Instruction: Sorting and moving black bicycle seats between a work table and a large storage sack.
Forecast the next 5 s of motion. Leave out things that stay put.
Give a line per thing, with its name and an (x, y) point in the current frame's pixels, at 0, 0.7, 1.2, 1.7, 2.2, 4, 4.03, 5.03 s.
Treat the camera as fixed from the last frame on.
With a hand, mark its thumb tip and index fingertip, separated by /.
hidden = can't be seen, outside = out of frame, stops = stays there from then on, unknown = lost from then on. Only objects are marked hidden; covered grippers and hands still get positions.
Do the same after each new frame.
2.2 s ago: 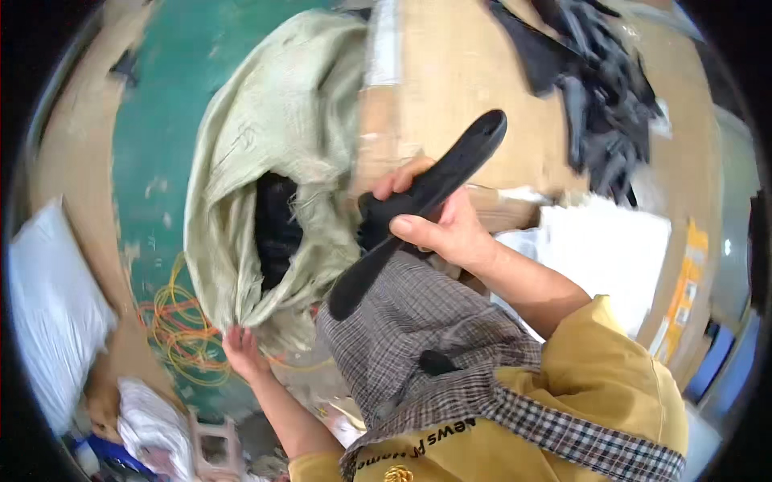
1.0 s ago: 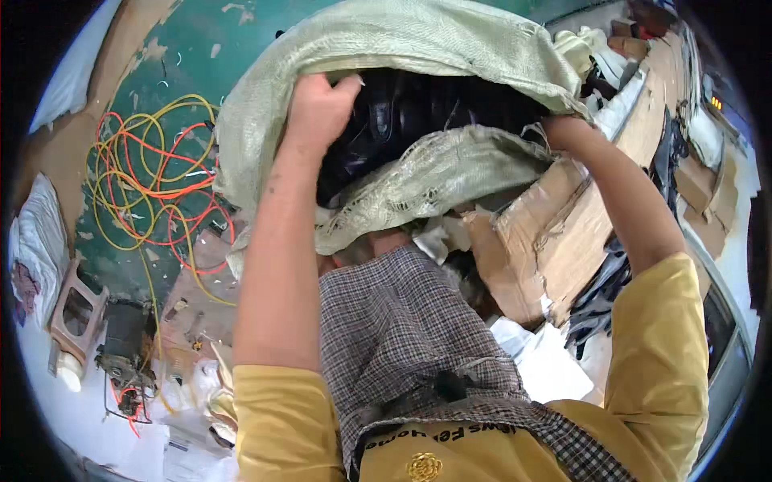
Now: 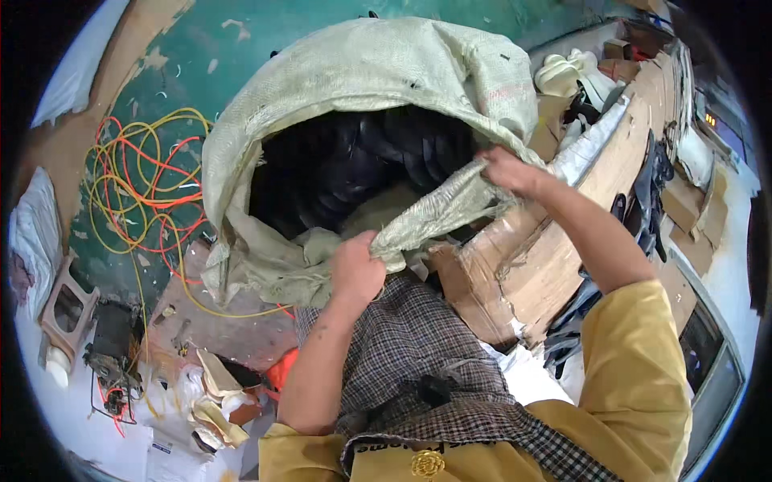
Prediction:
large pale green woven sack: (368, 151) (270, 236) (289, 237) (281, 201) (319, 192) (404, 324) stops
bunch of black bicycle seats: hidden hidden hidden hidden (319, 172) (332, 173) (327, 175) outside
left hand: (376, 258)/(381, 240) (285, 390)/(281, 382) (292, 344)/(292, 324) (328, 332)/(330, 307) (355, 302)/(353, 279) (308, 206)/(296, 208) (309, 204)/(301, 207) outside/(413, 375)
right hand: (485, 174)/(475, 167) (475, 354)/(452, 351) (401, 230)/(399, 188) (438, 194)/(433, 145) (436, 71)/(450, 57) (352, 161)/(375, 142) (354, 159)/(373, 144) (552, 431)/(579, 242)

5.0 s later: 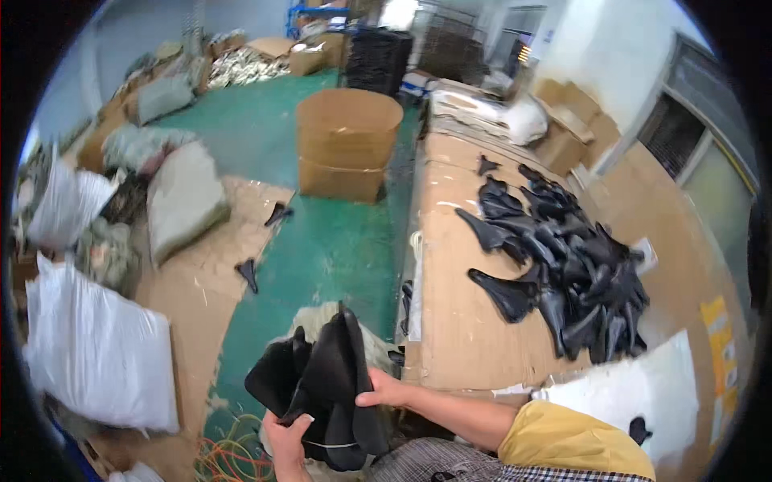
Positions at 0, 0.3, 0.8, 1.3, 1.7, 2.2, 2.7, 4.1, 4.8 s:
large pale green woven sack: (332, 343) (332, 343) (332, 343) (332, 343) (332, 343) (332, 343) (332, 343) (303, 412) (304, 407)
single black bicycle seat: (639, 430) (639, 430) (639, 430) (639, 430) (631, 442) (617, 465) (682, 428) hidden hidden
bunch of black bicycle seats: (320, 388) (563, 367) (662, 416) (662, 395) (658, 394) (649, 394) (649, 394) hidden hidden
left hand: (307, 416)/(287, 393) (442, 397)/(429, 329) (628, 393)/(636, 391) (648, 381)/(637, 373) (623, 408)/(624, 390) (583, 418)/(587, 402) (509, 418)/(505, 413) (350, 464)/(350, 460) outside
right hand: (357, 403)/(339, 363) (540, 421)/(531, 341) (632, 426)/(636, 436) (635, 408)/(646, 412) (612, 447)/(623, 444) (621, 468)/(626, 472) (672, 442)/(680, 432) (347, 390)/(337, 384) (327, 361)/(326, 354)

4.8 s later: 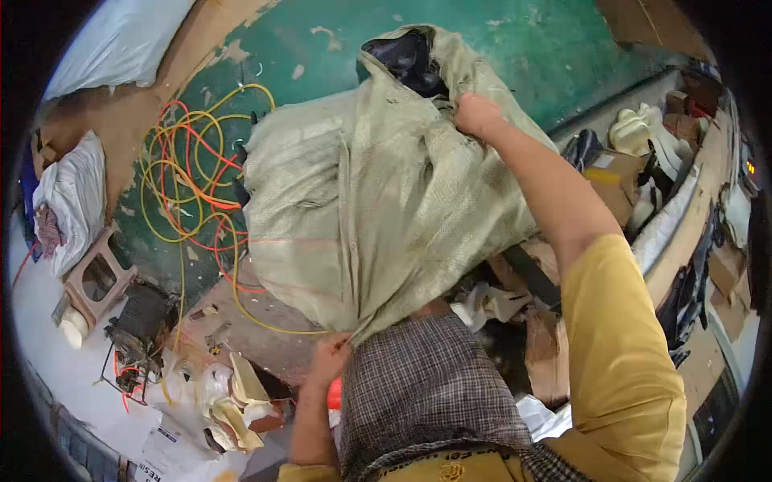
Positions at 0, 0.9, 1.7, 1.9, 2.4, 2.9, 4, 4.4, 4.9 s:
large pale green woven sack: (386, 181) (450, 229) (482, 266) (493, 270) (482, 305) (450, 277) (442, 224) (414, 213) (414, 213)
bunch of black bicycle seats: hidden hidden hidden hidden hidden hidden (413, 109) (413, 109) (438, 133)
left hand: (348, 348)/(356, 338) (431, 151)/(406, 114) (415, 171)/(377, 152) (406, 177)/(394, 175) (281, 360)/(293, 364) (220, 326)/(222, 286) (404, 120)/(393, 108) (417, 153)/(409, 142) (421, 133)/(414, 139)
right hand: (457, 116)/(461, 104) (514, 452)/(502, 447) (594, 429)/(598, 427) (627, 400)/(629, 401) (627, 346)/(643, 324) (468, 89)/(462, 61) (414, 175)/(409, 161) (450, 144)/(442, 141) (486, 106)/(498, 109)

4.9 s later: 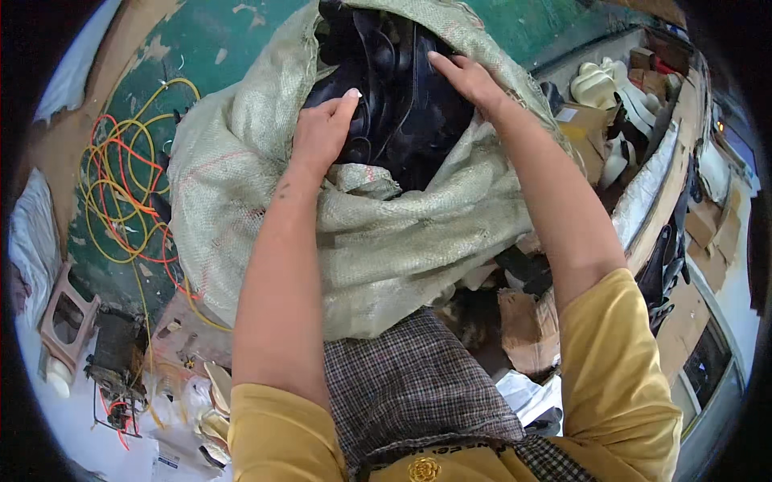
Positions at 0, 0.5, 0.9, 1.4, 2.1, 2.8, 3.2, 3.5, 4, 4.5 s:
single black bicycle seat: (564, 445) (564, 445) (564, 445) (564, 445) (564, 445) (564, 445) (564, 445) (564, 445) (530, 469) outside
bunch of black bicycle seats: (374, 90) (349, 73) (332, 64) (345, 60) (287, 143) (662, 455) (541, 479) (528, 429) stops
left hand: (353, 92)/(347, 102) (335, 73)/(320, 83) (303, 41)/(275, 30) (324, 16)/(317, 30) (263, 119)/(307, 121) (659, 476)/(676, 443) (539, 481)/(537, 476) (547, 422)/(549, 409) (552, 384)/(549, 370) (322, 238)/(315, 193)
right hand: (431, 55)/(446, 59) (356, 75)/(390, 38) (363, 96)/(375, 44) (369, 108)/(373, 55) (319, 209)/(332, 113) outside outside (513, 427)/(524, 430) (507, 439)/(507, 436) (493, 440)/(510, 418)

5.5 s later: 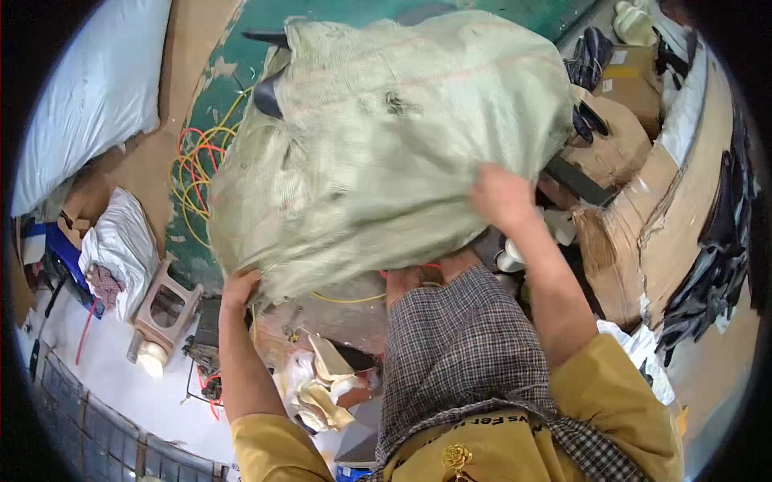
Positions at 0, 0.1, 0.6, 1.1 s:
large pale green woven sack: (386, 151) (393, 151) (400, 146) (410, 146)
left hand: (259, 273)/(259, 270) (286, 248)/(279, 238) (378, 268)/(378, 247) (266, 239)/(257, 227)
right hand: (477, 192)/(484, 182) (509, 210)/(514, 197) (443, 161)/(438, 143) (491, 206)/(485, 192)

